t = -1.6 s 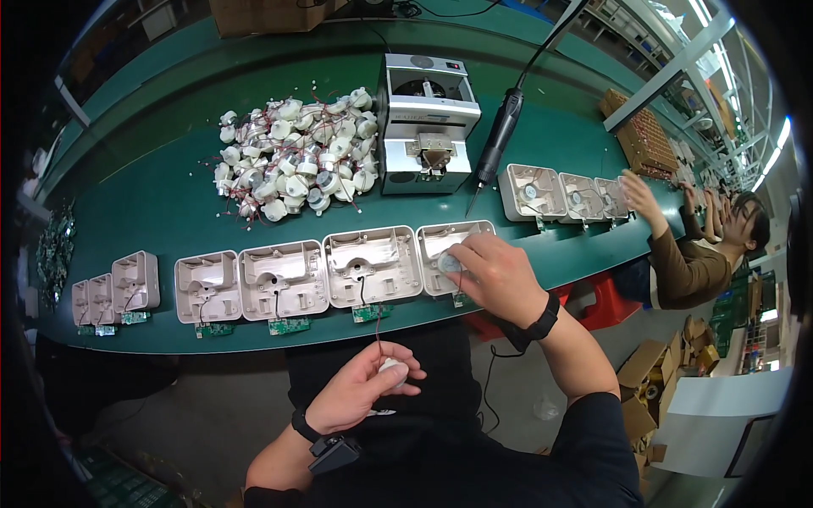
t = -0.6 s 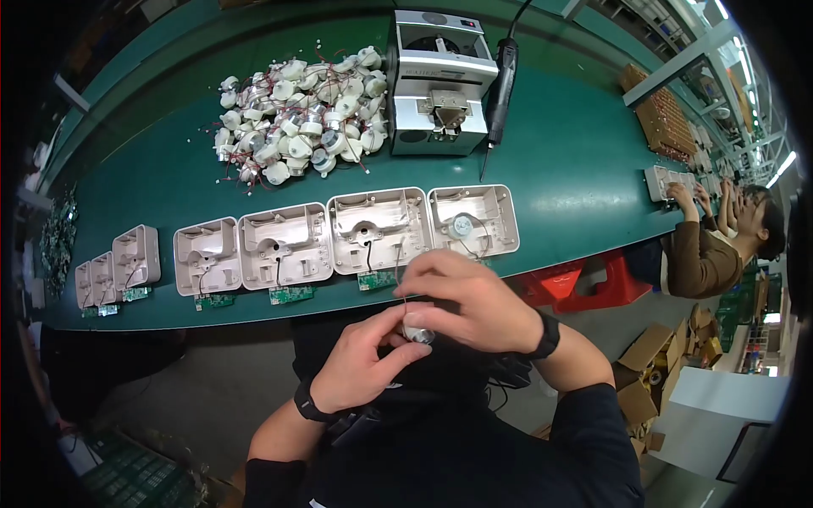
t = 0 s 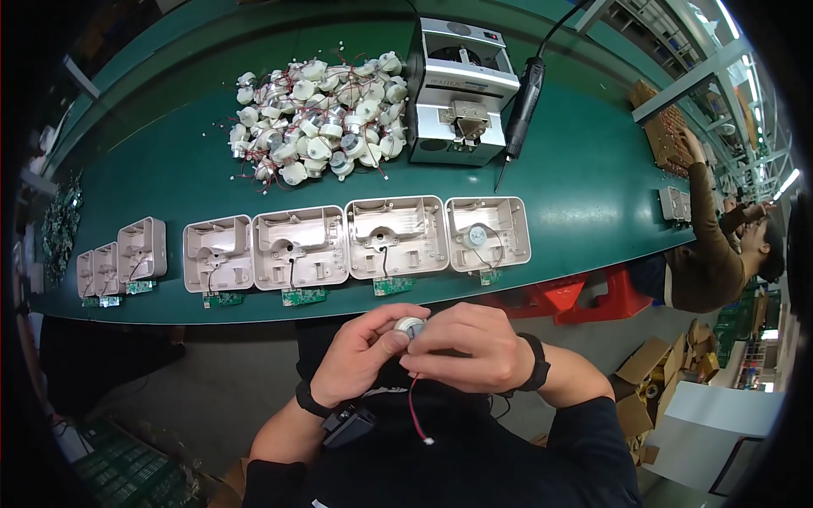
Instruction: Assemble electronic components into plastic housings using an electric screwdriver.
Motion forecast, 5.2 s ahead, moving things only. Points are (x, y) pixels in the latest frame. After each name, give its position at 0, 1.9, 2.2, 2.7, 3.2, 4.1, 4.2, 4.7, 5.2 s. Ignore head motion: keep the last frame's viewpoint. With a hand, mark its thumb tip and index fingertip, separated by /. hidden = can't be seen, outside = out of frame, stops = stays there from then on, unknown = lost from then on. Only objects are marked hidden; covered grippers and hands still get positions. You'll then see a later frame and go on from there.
small round wired motor: (410, 330) (392, 240) stops
small round wired motor: hidden hidden hidden (224, 94) (400, 308) (300, 260) (295, 262) (286, 256) (291, 253)
left hand: (405, 330)/(422, 308) (238, 168)/(237, 156) (243, 125)/(240, 106) (225, 93)/(231, 88) (375, 286)/(404, 288) (326, 300)/(301, 272) (325, 298)/(301, 273) (321, 301)/(297, 279) (288, 163)/(286, 145)
right hand: (419, 368)/(413, 355) (488, 273)/(471, 248) (507, 293)/(506, 265) (509, 299)/(517, 268) (416, 328)/(403, 275) (320, 257)/(299, 240) (317, 260)/(294, 247) (323, 253)/(297, 246) (401, 348)/(361, 339)

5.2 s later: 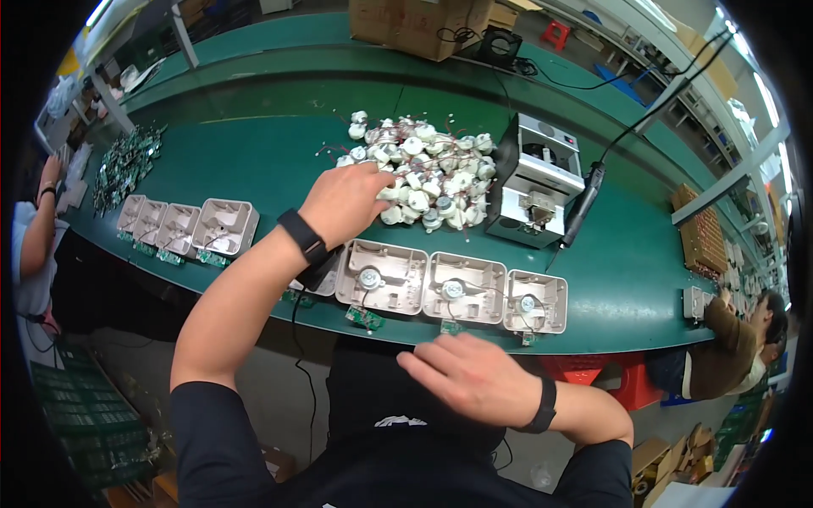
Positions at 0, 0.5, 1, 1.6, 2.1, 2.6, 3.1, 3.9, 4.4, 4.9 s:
small round wired motor: hidden (371, 151) (430, 335) (424, 348) (333, 309) (288, 259) (286, 257) (327, 264) stops
black electric screwdriver: (583, 204) (583, 204) (583, 204) (583, 204) (583, 204) (583, 204) (583, 204) (581, 202) (603, 209) (633, 286)
left hand: (385, 205)/(386, 190) (373, 162)/(380, 145) (415, 330)/(427, 302) (412, 363)/(411, 332) (329, 323)/(323, 300) (284, 270)/(284, 251) (286, 271)/(286, 242) (284, 272)/(262, 252) (288, 254)/(269, 251) (278, 258)/(260, 242)
right hand: (441, 376)/(412, 356) (460, 394)/(458, 374) (444, 356)/(456, 316) (436, 359)/(435, 329) (413, 367)/(417, 334) (497, 355)/(510, 329) (600, 259)/(606, 246) (595, 189)/(578, 196) (601, 188)/(596, 190) (630, 266)/(638, 262)

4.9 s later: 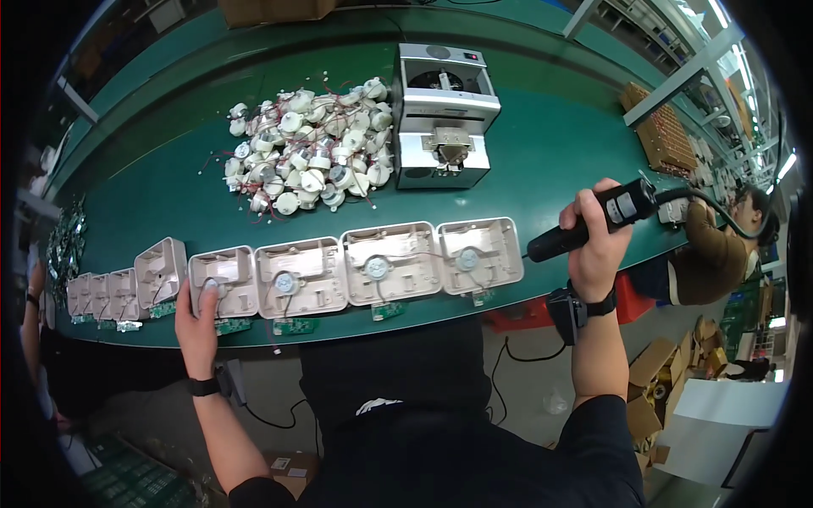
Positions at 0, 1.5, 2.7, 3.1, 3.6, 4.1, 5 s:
black electric screwdriver: (593, 220) (531, 71) (629, 204) (630, 187) (642, 126) (613, 123) (611, 174)
left hand: (210, 288)/(193, 276) (242, 287)/(224, 263) (231, 279)/(221, 256) (238, 272)/(228, 250) (250, 274)/(242, 249) (257, 274)/(249, 251) (251, 275)/(244, 252)
right hand: (586, 193)/(596, 185) (499, 38)/(500, 44) (585, 178)/(592, 178) (589, 162)/(592, 167) (595, 95)/(590, 101) (553, 98)/(550, 106) (579, 163)/(583, 157)

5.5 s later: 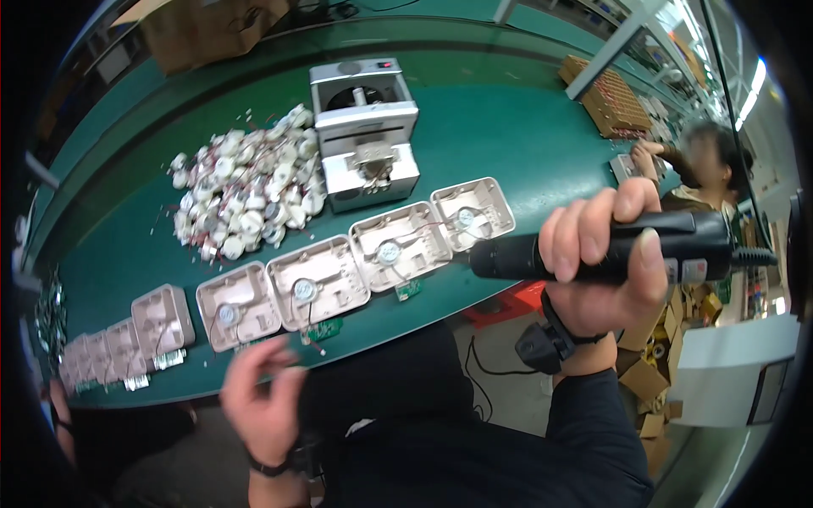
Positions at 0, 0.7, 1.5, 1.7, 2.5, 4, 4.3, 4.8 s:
small round wired motor: (387, 251) (387, 251) (387, 251) (387, 251) (401, 251) (429, 256) stops
small round wired motor: (304, 290) (304, 290) (304, 290) (304, 290) (316, 288) (315, 311) stops
small round wired motor: (227, 315) (227, 315) (227, 315) (227, 315) (241, 309) (259, 293) (259, 293) (268, 286)
white plastic housing with circuit board: (400, 245) (400, 245) (400, 245) (400, 245) (413, 244) (433, 267) (433, 267) (426, 267)
white plastic housing with circuit board: (318, 282) (318, 282) (318, 282) (318, 282) (331, 278) (343, 292) stops
white plastic housing with circuit board: (239, 306) (239, 306) (239, 306) (239, 306) (252, 300) (272, 284) (272, 284) (281, 277)
black electric screwdriver: (607, 251) (564, 348) (560, 183) (542, 179) (534, 164) (525, 220) (519, 204) (511, 186)
left hand: (293, 370)/(265, 333) (381, 318)/(403, 333) (196, 349)/(189, 338) (209, 344)/(197, 326) (227, 337)/(219, 318) (253, 287)/(241, 262) (255, 283)/(243, 258) (264, 276)/(250, 252)
right hand: (654, 233)/(622, 203) (633, 379)/(609, 301) (549, 156)/(549, 145) (523, 153)/(526, 146) (512, 144)/(516, 140) (482, 198)/(497, 188) (478, 177)/(489, 179) (478, 158)/(486, 165)

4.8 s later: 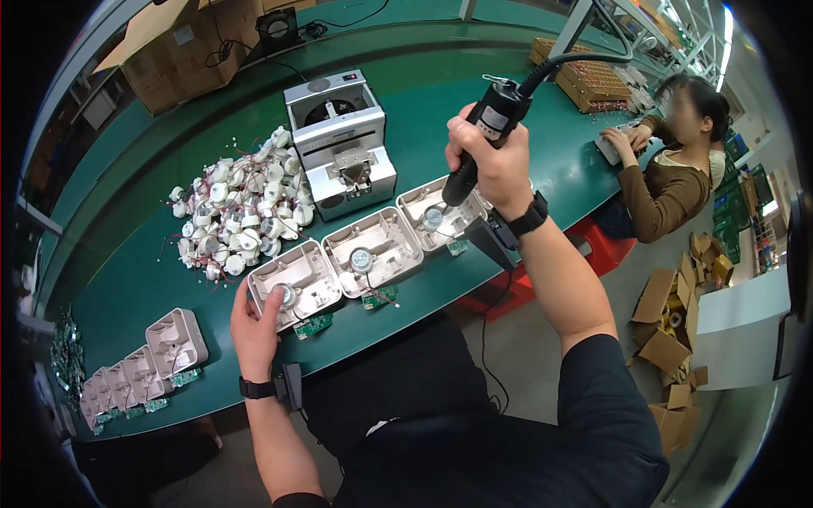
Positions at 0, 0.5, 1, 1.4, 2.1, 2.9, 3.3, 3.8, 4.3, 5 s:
small round wired motor: (361, 260) (361, 260) (361, 260) (361, 260) (361, 260) (361, 260) (361, 260) (361, 260) (431, 219) hidden
small round wired motor: (283, 296) (290, 294) (290, 295) (290, 295) (307, 287) stops
white plastic housing with circuit board: (440, 212) (440, 228) (433, 212) (433, 212) (455, 224) hidden hidden (476, 197) stops
white plastic housing with circuit board: (372, 251) (375, 249) (375, 248) (375, 248) (393, 245) (403, 242) stops
white plastic housing with circuit board: (295, 284) (301, 281) (301, 284) (301, 284) (316, 278) (310, 264) stops
black electric screwdriver: (485, 140) (400, 78) (500, 153) (487, 159) (387, 92) (460, 184) (445, 202) (498, 199) (594, 229) (580, 238)
left hand: (277, 288)/(256, 273) (286, 290)/(260, 272) (288, 291)/(262, 274) (287, 292)/(260, 273) (304, 288)/(276, 268) (309, 287)/(281, 269) (310, 290)/(279, 272) (322, 302)/(289, 264) (398, 256)/(418, 236) (395, 255)/(412, 240)
right hand: (458, 125)/(464, 131) (355, 63)/(361, 73) (466, 128)/(469, 120) (452, 149)/(459, 146) (358, 67)/(367, 75) (421, 184)/(427, 164) (413, 205)/(422, 185) (464, 192)/(470, 169) (572, 226)/(570, 207) (550, 229)/(552, 219)

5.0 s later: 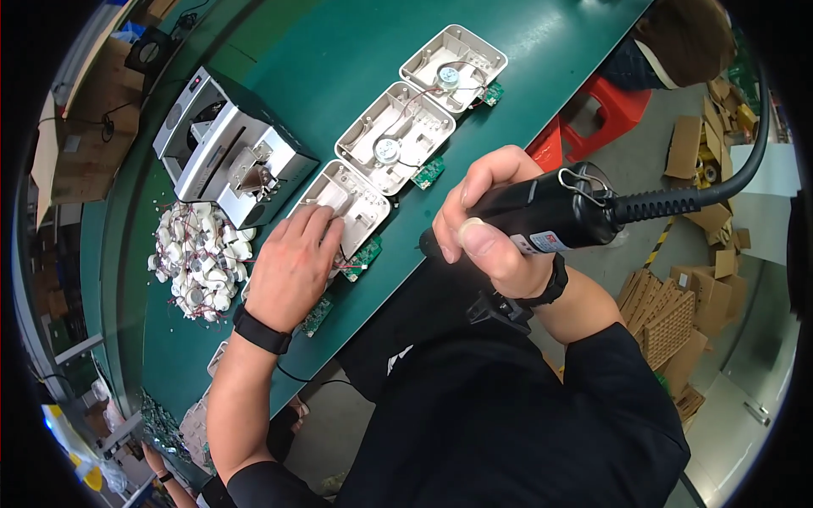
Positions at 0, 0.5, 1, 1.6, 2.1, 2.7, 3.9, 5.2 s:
small round wired motor: hidden hidden (331, 233) (327, 228) (319, 226) (310, 230) hidden (290, 248)
black electric screwdriver: (527, 216) (532, 210) (533, 210) (534, 210) (529, 218) (316, 149) (253, 184) (159, 152)
left hand: (326, 248)/(338, 222) (326, 249)/(326, 224) (331, 252)/(331, 230) (325, 245)/(317, 220) (328, 240)/(313, 210) (325, 239)/(314, 214) (325, 235)/(313, 215) (282, 298)/(241, 269)

